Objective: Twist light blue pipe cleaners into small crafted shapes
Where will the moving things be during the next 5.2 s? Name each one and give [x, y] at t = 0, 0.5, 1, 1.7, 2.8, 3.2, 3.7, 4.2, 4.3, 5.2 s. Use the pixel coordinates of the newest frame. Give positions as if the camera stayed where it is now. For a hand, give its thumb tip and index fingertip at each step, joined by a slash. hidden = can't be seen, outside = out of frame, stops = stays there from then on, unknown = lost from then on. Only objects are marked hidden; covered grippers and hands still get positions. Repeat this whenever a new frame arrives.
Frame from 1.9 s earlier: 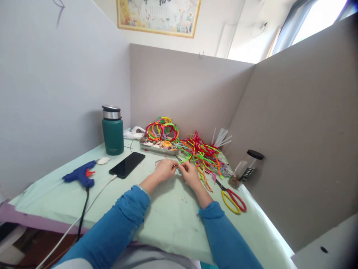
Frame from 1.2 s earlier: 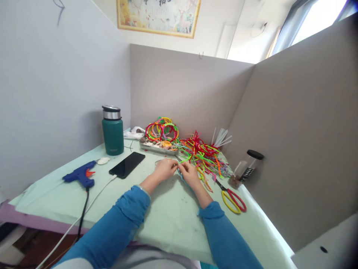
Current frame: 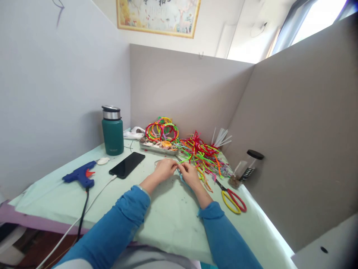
right hand: [179, 165]/[179, 171] [179, 168]/[178, 171] [179, 168]/[177, 170] [180, 168]/[178, 169] [180, 168]/[178, 168] [180, 168]/[179, 169] [182, 167]/[181, 168] [184, 165]/[182, 165] [185, 164]/[183, 164] [181, 171]/[179, 173]

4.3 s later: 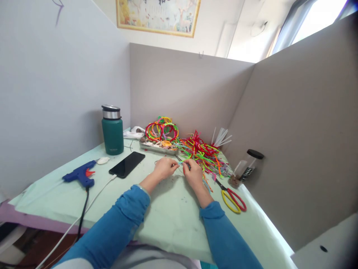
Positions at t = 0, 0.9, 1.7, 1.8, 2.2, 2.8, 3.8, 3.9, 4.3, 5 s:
left hand: [179, 165]/[177, 167] [174, 162]/[176, 160] [176, 162]/[176, 162] [176, 162]/[177, 162] [176, 162]/[177, 162] [176, 162]/[177, 162] [175, 162]/[176, 163] [176, 162]/[176, 162] [176, 162]/[177, 163] [177, 165]/[178, 166]
right hand: [185, 163]/[183, 163] [181, 171]/[179, 173] [179, 167]/[179, 171] [179, 167]/[179, 171] [179, 167]/[179, 171] [179, 169]/[178, 171] [178, 169]/[177, 172] [177, 169]/[177, 172] [178, 169]/[178, 173] [180, 165]/[178, 165]

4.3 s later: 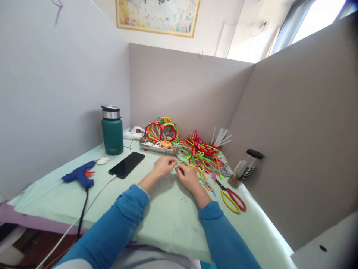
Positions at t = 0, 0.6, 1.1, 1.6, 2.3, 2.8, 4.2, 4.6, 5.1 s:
right hand: [178, 169]/[178, 174] [180, 165]/[178, 165] stops

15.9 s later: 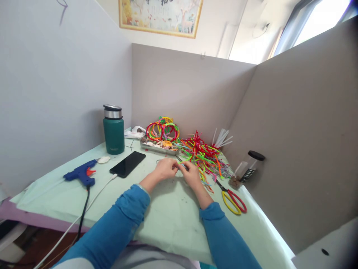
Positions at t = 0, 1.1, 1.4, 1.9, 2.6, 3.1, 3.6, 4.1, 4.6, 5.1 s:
left hand: [177, 168]/[177, 169] [178, 166]/[180, 164] [178, 164]/[180, 163] [178, 163]/[178, 163] [177, 162]/[177, 164] [177, 162]/[177, 164] [176, 160]/[176, 162] [178, 163]/[177, 161] [177, 164]/[174, 167] [178, 166]/[174, 170]

